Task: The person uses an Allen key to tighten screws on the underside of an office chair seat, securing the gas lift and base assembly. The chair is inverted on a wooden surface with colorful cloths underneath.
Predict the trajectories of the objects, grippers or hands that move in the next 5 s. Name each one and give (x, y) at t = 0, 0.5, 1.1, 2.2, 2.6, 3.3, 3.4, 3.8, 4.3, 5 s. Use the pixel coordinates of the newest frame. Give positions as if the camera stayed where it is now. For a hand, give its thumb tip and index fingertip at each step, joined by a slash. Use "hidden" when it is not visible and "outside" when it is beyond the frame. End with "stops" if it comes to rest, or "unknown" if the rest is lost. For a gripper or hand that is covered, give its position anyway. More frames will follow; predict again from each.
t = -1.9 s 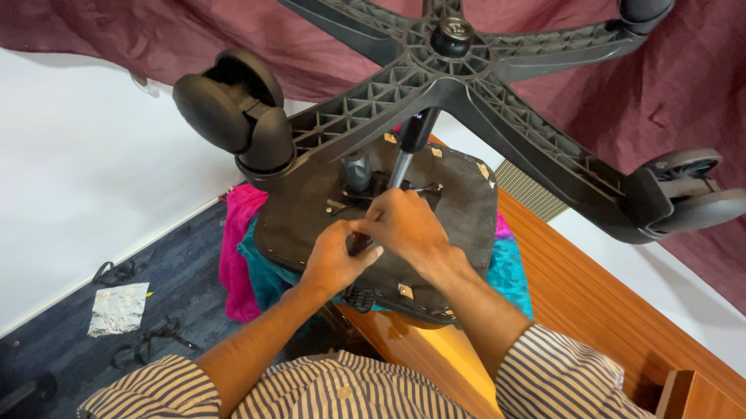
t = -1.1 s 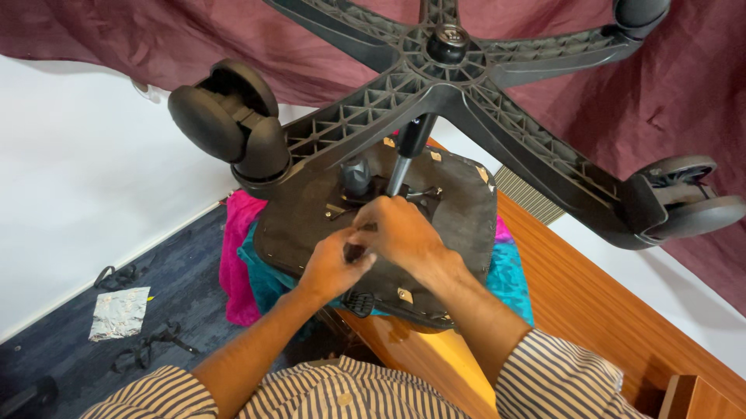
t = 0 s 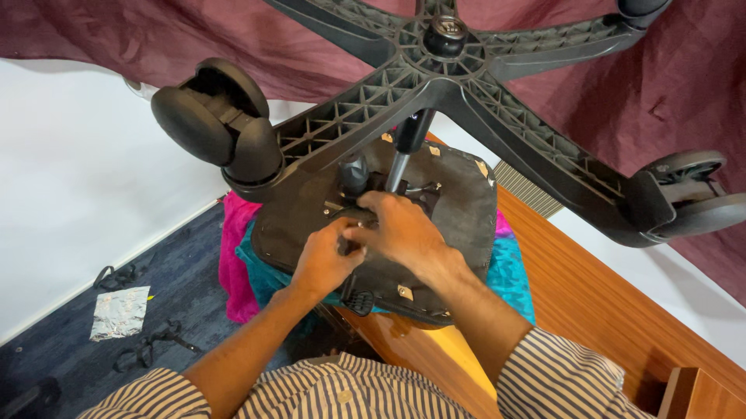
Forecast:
left hand: (362, 253)/(357, 231) (363, 254)/(359, 231) (363, 256)/(363, 239) (364, 258)/(364, 241) (364, 258)/(355, 239) stops
right hand: (351, 233)/(361, 202) (346, 243)/(343, 222) (354, 244)/(350, 232) (356, 245)/(361, 233) (346, 241)/(365, 235) (335, 253)/(352, 227) (337, 246)/(366, 238) (346, 237)/(365, 236) (350, 240)/(362, 231) (350, 240)/(371, 241)

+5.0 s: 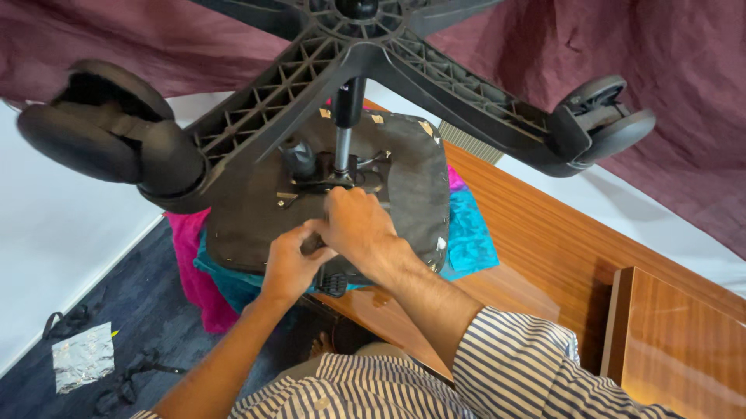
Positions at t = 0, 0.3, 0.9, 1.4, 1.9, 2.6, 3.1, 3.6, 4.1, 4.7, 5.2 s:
left hand: (331, 250)/(322, 231) (328, 244)/(317, 226) (327, 245)/(321, 232) (331, 248)/(322, 229) (326, 243)/(319, 226) (329, 246)/(321, 227) (325, 248)/(320, 237) (335, 251)/(325, 238) (319, 255)/(313, 254) (313, 260)/(310, 264) (317, 256)/(315, 254)
right hand: (317, 227)/(338, 223) (317, 239)/(307, 229) (309, 227)/(326, 219) (312, 242)/(306, 230) (304, 233)/(318, 216) (298, 234)/(308, 207) (305, 229)/(326, 220) (318, 233)/(313, 227) (314, 240)/(299, 223) (310, 240)/(301, 230) (308, 229)/(300, 215)

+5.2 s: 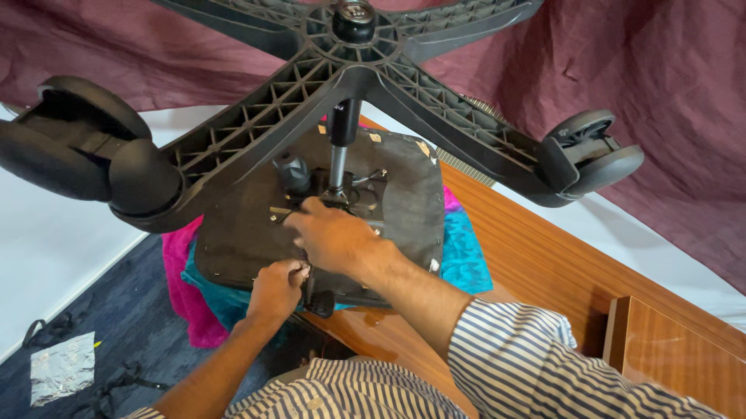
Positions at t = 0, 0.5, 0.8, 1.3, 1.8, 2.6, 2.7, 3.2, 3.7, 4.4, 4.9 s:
left hand: (305, 269)/(304, 267) (310, 267)/(303, 268) (304, 265)/(297, 274) (302, 268)/(299, 268) (307, 265)/(302, 269) (308, 261)/(303, 267) (315, 265)/(305, 270) (310, 260)/(298, 270) (312, 263)/(298, 270) (324, 254)/(315, 244) (330, 255)/(321, 241)
right hand: (296, 243)/(290, 228) (297, 222)/(322, 235) (303, 254)/(292, 242) (283, 263)/(276, 240) (290, 251)/(291, 229) (296, 236)/(315, 229) (299, 229)/(328, 223) (293, 217)/(320, 223) (288, 235)/(309, 242) (299, 239)/(323, 239) (311, 236)/(330, 237)

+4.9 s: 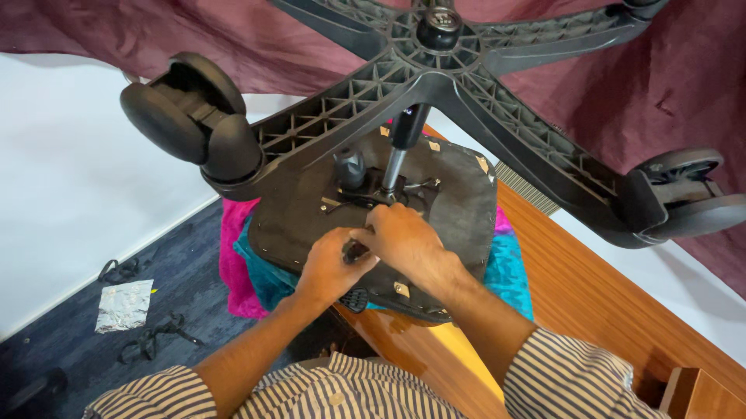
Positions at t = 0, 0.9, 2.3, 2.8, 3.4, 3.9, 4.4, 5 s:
dark-handled screwdriver: (353, 249) (342, 250) stops
left hand: (373, 259)/(366, 243) (358, 259)/(346, 254) (358, 262)/(346, 253) (357, 266)/(356, 252) (356, 272)/(350, 253) (350, 266)/(346, 252) (356, 268)/(352, 250) (355, 266)/(353, 243)
right hand: (359, 237)/(376, 241) (341, 225)/(363, 237) (338, 247)/(360, 245) (347, 244)/(361, 247) (350, 247)/(370, 244) (337, 244)/(361, 242) (343, 242)/(362, 243) (345, 260)/(348, 249)

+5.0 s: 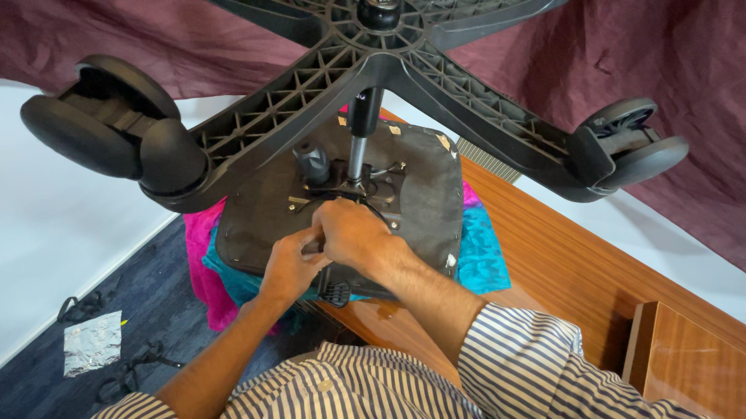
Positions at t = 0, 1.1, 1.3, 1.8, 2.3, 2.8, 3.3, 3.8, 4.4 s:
left hand: (334, 254)/(328, 231) (333, 253)/(325, 233) (331, 249)/(327, 237) (334, 248)/(323, 232) (336, 245)/(318, 232) (335, 244)/(321, 234) (331, 241)/(321, 217) (334, 242)/(327, 220) (335, 243)/(328, 228)
right hand: (321, 248)/(322, 237) (325, 238)/(319, 228) (308, 234)/(332, 226) (308, 226)/(335, 220) (304, 224)/(328, 218) (308, 227)/(343, 216) (313, 227)/(333, 217) (317, 233)/(313, 222) (314, 226)/(339, 219)

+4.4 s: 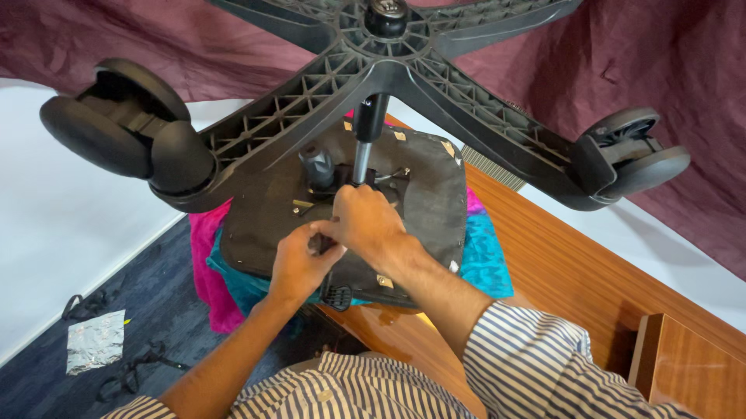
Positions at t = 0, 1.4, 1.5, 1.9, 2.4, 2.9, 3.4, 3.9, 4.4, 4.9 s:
right hand: (320, 230)/(344, 224) (313, 254)/(323, 236) (317, 241)/(337, 230) (316, 226)/(340, 216) (318, 228)/(339, 219) (326, 233)/(336, 221) (332, 239)/(334, 229) (320, 230)/(322, 212) (332, 232)/(348, 231) (337, 242)/(331, 232)

